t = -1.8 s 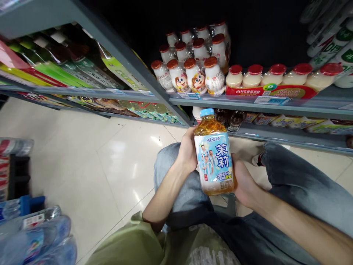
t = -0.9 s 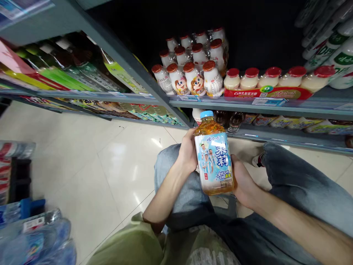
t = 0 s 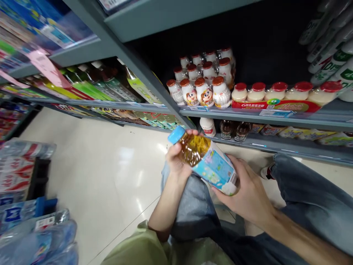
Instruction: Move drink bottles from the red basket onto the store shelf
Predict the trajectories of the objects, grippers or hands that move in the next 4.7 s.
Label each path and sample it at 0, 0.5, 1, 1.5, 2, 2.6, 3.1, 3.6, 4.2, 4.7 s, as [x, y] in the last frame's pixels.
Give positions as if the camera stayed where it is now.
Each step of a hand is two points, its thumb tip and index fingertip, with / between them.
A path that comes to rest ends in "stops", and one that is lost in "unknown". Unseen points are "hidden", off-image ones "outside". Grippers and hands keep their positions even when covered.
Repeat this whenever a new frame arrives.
jasmine tea bottle with blue cap: [206, 160] [199, 170] [221, 159] [254, 153] [283, 149] [274, 146] [275, 150] [260, 139] [231, 136] [238, 158]
left hand: [181, 141]/[189, 134] [165, 171]/[182, 151] [222, 162]/[222, 141] [244, 180]/[241, 136] [258, 187]/[270, 157] [259, 192]/[280, 189] [261, 194]/[273, 188] [249, 196]/[231, 142] [204, 143]/[214, 138] [212, 153]/[219, 152]
right hand: [219, 185]/[225, 156] [219, 185]/[221, 159] [214, 180]/[227, 149] [268, 142]/[254, 140] [290, 137]/[239, 135] [249, 130]/[222, 135] [246, 131]/[236, 140] [289, 115]/[246, 122] [240, 135]/[235, 125] [260, 122]/[264, 131]

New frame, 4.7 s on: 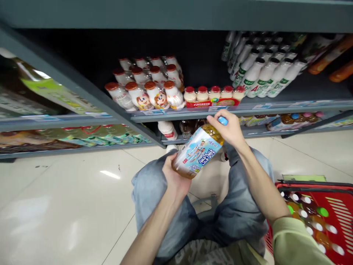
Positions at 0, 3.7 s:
jasmine tea bottle with blue cap: [200, 149] [268, 123]
left hand: [177, 154]/[184, 150] [206, 171]/[210, 169]
right hand: [208, 117]/[213, 124] [279, 124]/[284, 120]

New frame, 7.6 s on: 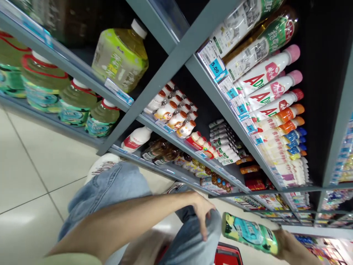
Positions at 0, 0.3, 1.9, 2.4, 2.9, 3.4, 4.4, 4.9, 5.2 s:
green guava drink bottle with white cap: [251, 234] [213, 227] [209, 167] [212, 171] [210, 171] [210, 168] [209, 164] [216, 179] [213, 176]
left hand: [214, 240]/[215, 222] [229, 228]/[227, 233] unknown
right hand: [271, 251]/[270, 251] [244, 210]/[231, 209] [213, 158]/[204, 156] [224, 159]/[210, 153] [223, 158]/[211, 153] [222, 157]/[213, 154] [223, 157]/[213, 154] [232, 162]/[223, 163] [228, 161]/[222, 162]

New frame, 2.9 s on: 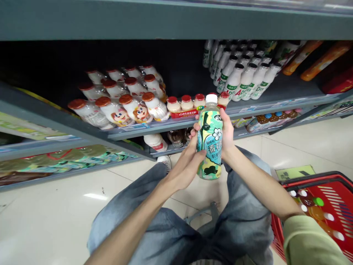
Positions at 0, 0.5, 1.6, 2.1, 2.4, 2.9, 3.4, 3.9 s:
green guava drink bottle with white cap: [210, 138] [209, 135] [207, 129] [224, 146] [221, 140] [219, 140] [229, 149] [218, 150]
left hand: [206, 149]/[207, 125] [209, 158]/[205, 125] [214, 157]/[203, 134] [220, 164]/[223, 148] [211, 147]/[212, 146] [210, 148]/[211, 148] [230, 171]/[223, 152] [208, 162]/[218, 159]
right hand: [220, 107]/[199, 113] [218, 106]/[203, 112] [222, 103]/[204, 110] [240, 100]/[226, 112] [236, 101]/[226, 110] [232, 105]/[224, 111] [245, 117]/[229, 126] [226, 112]/[213, 120]

